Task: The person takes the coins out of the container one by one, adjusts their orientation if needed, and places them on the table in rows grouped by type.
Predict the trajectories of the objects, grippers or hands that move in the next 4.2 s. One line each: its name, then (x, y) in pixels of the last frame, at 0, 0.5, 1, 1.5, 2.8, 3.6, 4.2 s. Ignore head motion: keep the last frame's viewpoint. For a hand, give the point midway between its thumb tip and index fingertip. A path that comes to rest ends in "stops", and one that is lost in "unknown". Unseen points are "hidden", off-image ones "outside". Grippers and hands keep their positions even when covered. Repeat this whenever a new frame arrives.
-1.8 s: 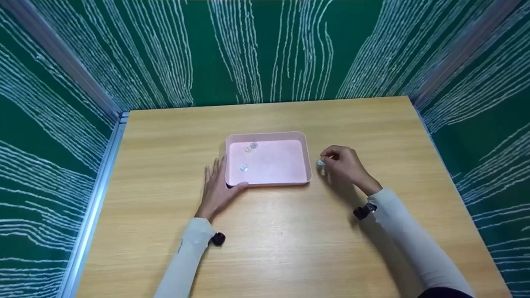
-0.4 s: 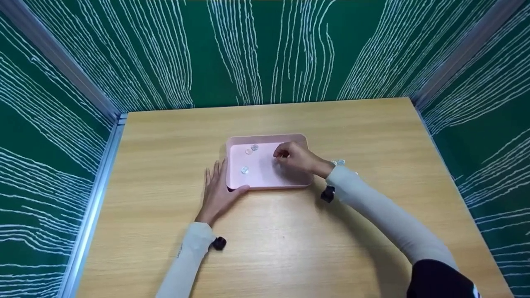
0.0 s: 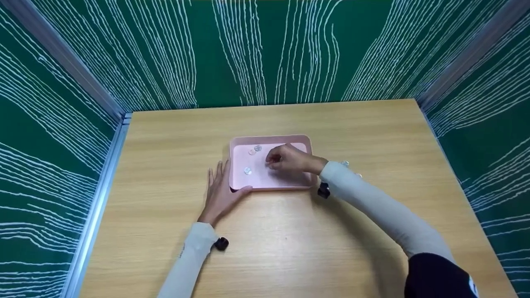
silver coin: (248, 171) (248, 171) (248, 171) (248, 170) hidden (286, 151) (321, 145)
right hand: (278, 164) (269, 166) (262, 167) (259, 169) (259, 171) (298, 150) (333, 141)

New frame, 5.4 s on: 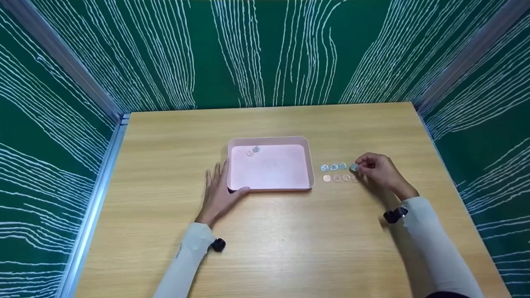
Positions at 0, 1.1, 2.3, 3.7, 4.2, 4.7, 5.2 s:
right hand: (367, 165) (367, 165) (339, 155) (298, 147) (286, 147) (273, 150) (268, 152)

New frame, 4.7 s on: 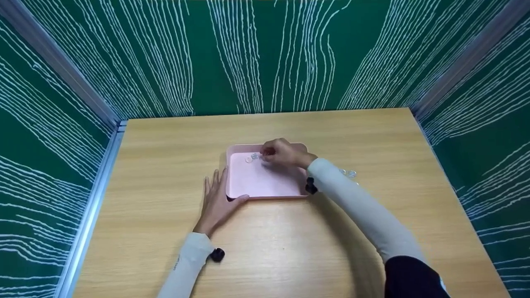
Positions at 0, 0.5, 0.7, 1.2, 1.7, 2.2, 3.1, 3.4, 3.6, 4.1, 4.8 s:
silver coin: (254, 156) (255, 156) (254, 157) (257, 163) (259, 164) (259, 165) (278, 165) (292, 161) (304, 159) (338, 164) (369, 172)
right hand: (272, 157) (267, 159) (266, 159) (268, 162) (269, 163) (269, 165) (291, 163) (305, 160) (316, 157) (350, 161) (382, 170)

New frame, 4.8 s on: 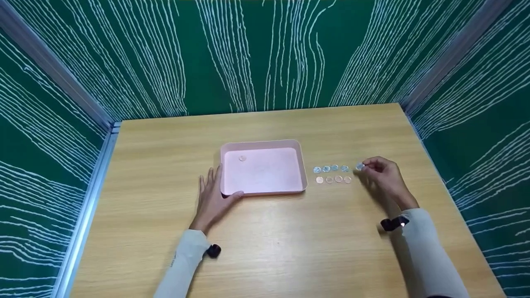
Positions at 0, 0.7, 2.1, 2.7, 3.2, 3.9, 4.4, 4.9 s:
right hand: (374, 164) (369, 167) (340, 160) (319, 158) (303, 156) (285, 154) (275, 156) (262, 160)

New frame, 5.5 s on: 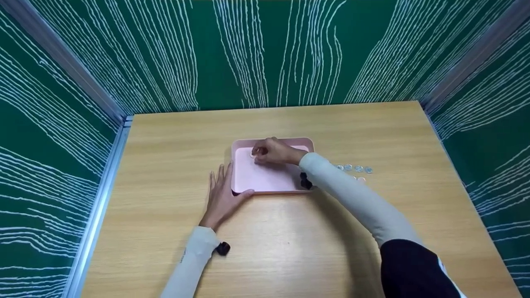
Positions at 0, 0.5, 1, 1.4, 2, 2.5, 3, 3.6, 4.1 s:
copper coin: (253, 155) (253, 155) (254, 163) (256, 166) (262, 168) (276, 167) (291, 161) (328, 154) (356, 162)
right hand: (264, 157) (263, 155) (264, 163) (264, 166) (269, 168) (285, 166) (302, 160) (338, 152) (368, 161)

